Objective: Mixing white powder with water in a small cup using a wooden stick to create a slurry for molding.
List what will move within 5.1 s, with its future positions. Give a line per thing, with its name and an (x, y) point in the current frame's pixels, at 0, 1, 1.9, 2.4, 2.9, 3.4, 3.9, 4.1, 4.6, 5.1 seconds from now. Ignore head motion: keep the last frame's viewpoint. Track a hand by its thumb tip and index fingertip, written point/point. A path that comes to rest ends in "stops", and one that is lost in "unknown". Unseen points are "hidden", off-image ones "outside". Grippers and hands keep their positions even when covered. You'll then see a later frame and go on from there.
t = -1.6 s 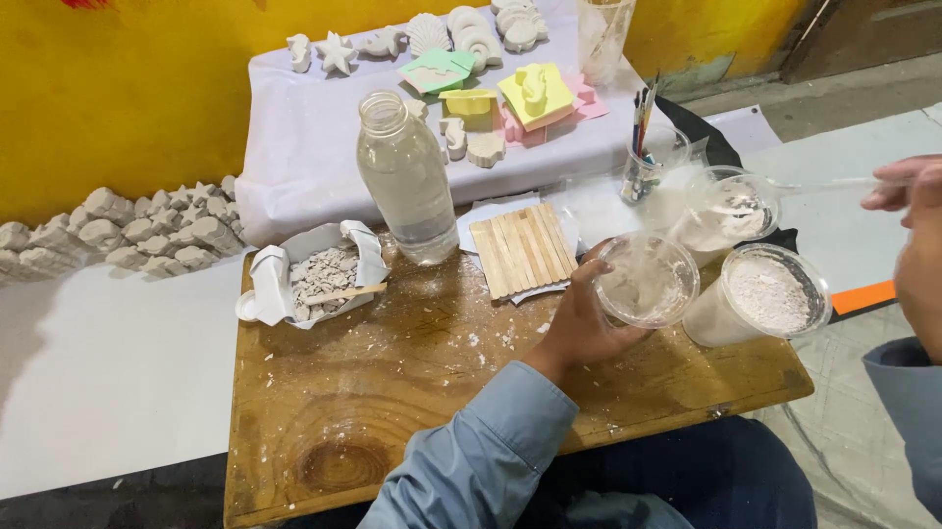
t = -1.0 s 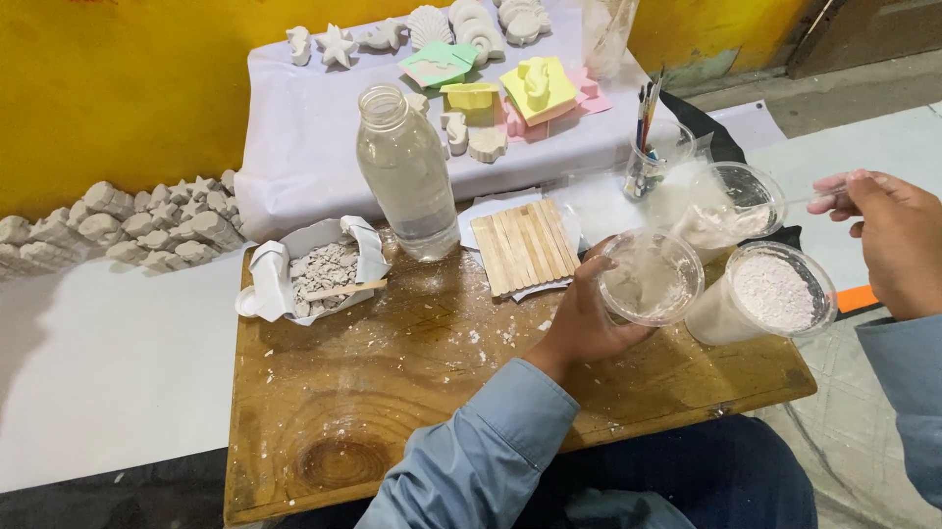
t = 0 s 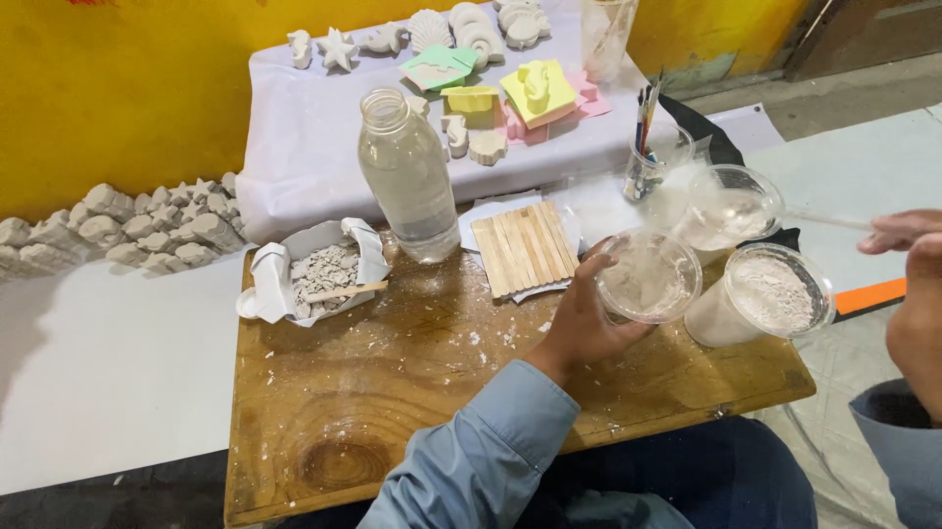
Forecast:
clear plastic cup of slurry: (646, 278) (508, 342) (468, 320) (473, 319) (475, 317) (471, 311) (474, 308) stops
slurry-coated clear plastic spoon: (664, 244) hidden (475, 321) (476, 313) (480, 317) (475, 311) (479, 314) (476, 305) (482, 302) (477, 315)
powder-dusted clear plastic spoon: (810, 216) (751, 236) stops
left hand: (657, 325)/(619, 258) (526, 379)/(481, 341) (491, 362)/(441, 320) (498, 361)/(450, 321) (492, 355)/(447, 313) (490, 351)/(446, 304) (499, 343)/(448, 303) (500, 342)/(449, 300) (503, 343)/(458, 300) (504, 344)/(458, 296)
right hand: (925, 228)/(874, 233) (515, 308)/(506, 273) (480, 337)/(476, 328) (481, 332)/(471, 321) (484, 327)/(485, 324) (485, 318)/(482, 332) (487, 323)/(480, 320) (489, 319)/(482, 320) (492, 310)/(483, 307) (492, 314)/(488, 316)

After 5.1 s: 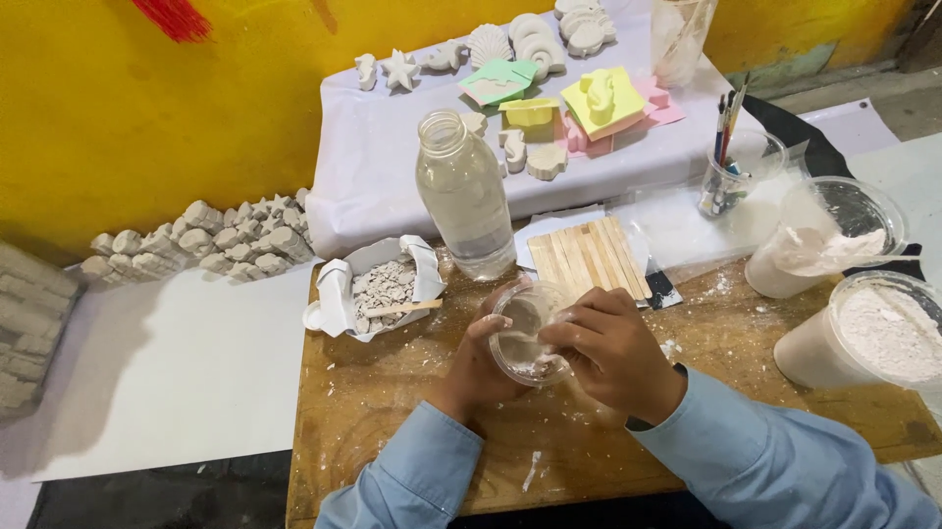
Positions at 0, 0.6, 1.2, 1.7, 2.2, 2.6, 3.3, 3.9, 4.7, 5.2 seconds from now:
clear plastic cup of slurry: (533, 335) (535, 330) (533, 342) (537, 343) (539, 348) (538, 349) (544, 338) (537, 313) (546, 296) (547, 287)
slurry-coated clear plastic spoon: (528, 338) (541, 321) (528, 328) (528, 341) (544, 354) (533, 351) (535, 343) (545, 312) (548, 289) (549, 286)
left hand: (557, 372)/(508, 321) (553, 375)/(507, 311) (556, 378)/(512, 332) (556, 383)/(513, 340) (552, 383)/(514, 342) (551, 383)/(514, 340) (561, 372)/(519, 329) (567, 345)/(513, 299) (562, 335)/(520, 264) (560, 326)/(503, 254)
right hand: (544, 341)/(540, 344) (554, 339)/(547, 344) (542, 341)/(535, 336) (542, 356)/(533, 356) (559, 364)/(558, 356) (545, 362)/(548, 362) (543, 341)/(539, 339) (547, 303)/(545, 298) (553, 278)/(546, 282) (555, 282)/(550, 282)

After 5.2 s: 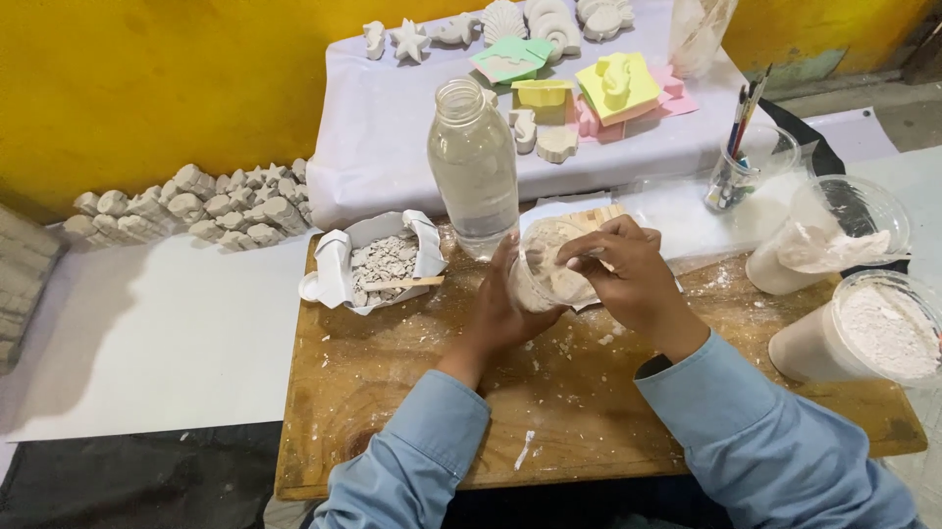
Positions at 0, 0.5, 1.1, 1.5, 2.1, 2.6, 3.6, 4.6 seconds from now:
slurry-coated clear plastic spoon: (558, 266) (566, 274) (577, 262) (575, 268) (579, 266) (580, 267) (571, 277) (571, 278)
left hand: (564, 308)/(512, 232) (568, 317)/(533, 247) (560, 320)/(537, 251) (557, 318)/(540, 253) (554, 323)/(537, 256) (555, 323)/(538, 254) (559, 321)/(523, 242) (559, 320)/(523, 239)
right hand: (564, 262)/(559, 262) (568, 265)/(565, 263) (580, 255)/(576, 255) (578, 262)/(573, 267) (582, 261)/(574, 264) (579, 266)/(572, 268) (582, 277)/(578, 277) (582, 277)/(577, 275)

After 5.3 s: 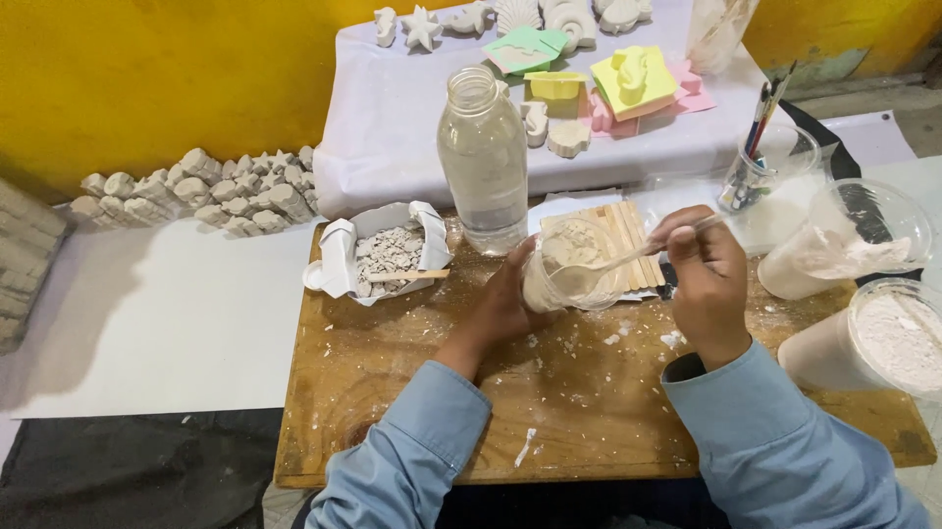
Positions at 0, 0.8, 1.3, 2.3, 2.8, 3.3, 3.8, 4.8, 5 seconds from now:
slurry-coated clear plastic spoon: (621, 260) (612, 247) (621, 250) (605, 269) (583, 275) (585, 272) (593, 269) stops
left hand: (566, 318)/(538, 233) (565, 322)/(535, 235) (565, 325)/(533, 240) (560, 321)/(541, 238) (562, 322)/(541, 235) (562, 323)/(545, 239) (567, 323)/(551, 238) stops
right hand: (675, 225)/(646, 242) (652, 231)/(639, 243) (642, 229)/(626, 239) (631, 247)/(617, 261) (584, 273)/(579, 276) (584, 275)/(580, 266) (590, 267)/(584, 265) (593, 259)/(593, 257) (592, 261)/(591, 261)

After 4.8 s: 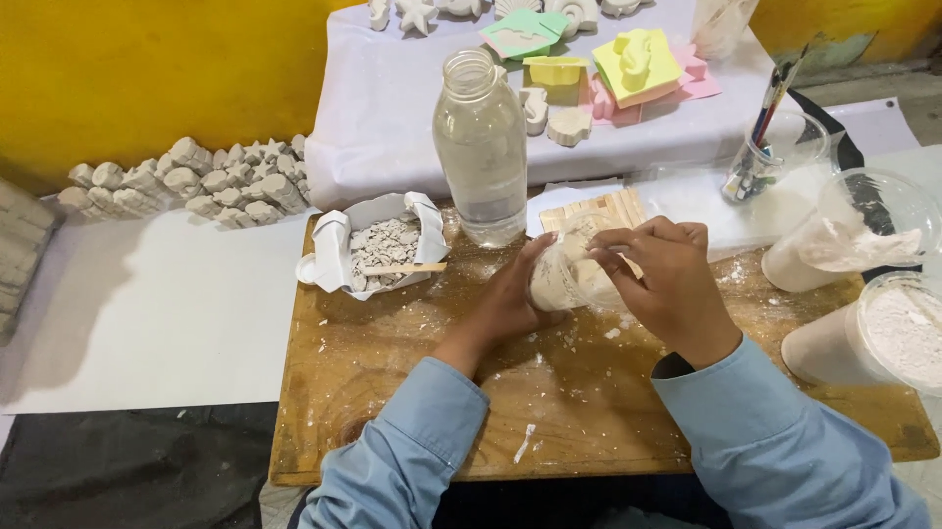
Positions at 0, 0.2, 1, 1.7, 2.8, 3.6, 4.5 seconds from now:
slurry-coated clear plastic spoon: (596, 254) (597, 260) (599, 258) (602, 262) (606, 260) (612, 256) (627, 258)
right hand: (595, 252)/(596, 250) (595, 255)/(594, 254) (590, 256)/(594, 252) (595, 261)/(594, 260) (602, 261)/(594, 258) (609, 255)/(601, 258) (635, 243)/(626, 256)

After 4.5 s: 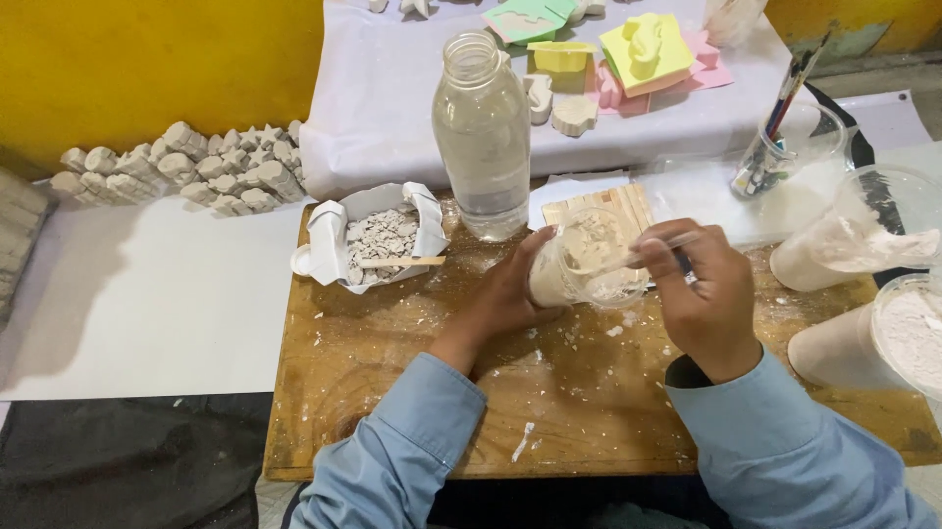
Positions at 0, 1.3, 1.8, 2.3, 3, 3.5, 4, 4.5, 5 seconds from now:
clear plastic cup of slurry: (584, 259) (561, 281) (565, 295) (560, 296) (565, 284) (570, 291) (571, 291) (530, 274) (504, 285)
slurry-coated clear plastic spoon: (633, 257) (576, 293) (566, 295) (557, 299) (557, 291) (559, 290) (562, 290) (507, 265) (507, 265)
left hand: (566, 319)/(552, 228) (559, 325)/(546, 228) (549, 331)/(554, 246) (552, 324)/(553, 246) (539, 322)/(546, 245) (577, 351)/(545, 232) (571, 340)/(557, 289) (547, 325)/(503, 270) (524, 324)/(475, 277)
right hand: (642, 242)/(633, 255) (588, 282)/(586, 282) (566, 305)/(566, 298) (561, 314)/(558, 316) (560, 303)/(558, 302) (565, 303)/(561, 298) (570, 301)/(566, 302) (666, 265)/(633, 220) (639, 131)/(633, 117)

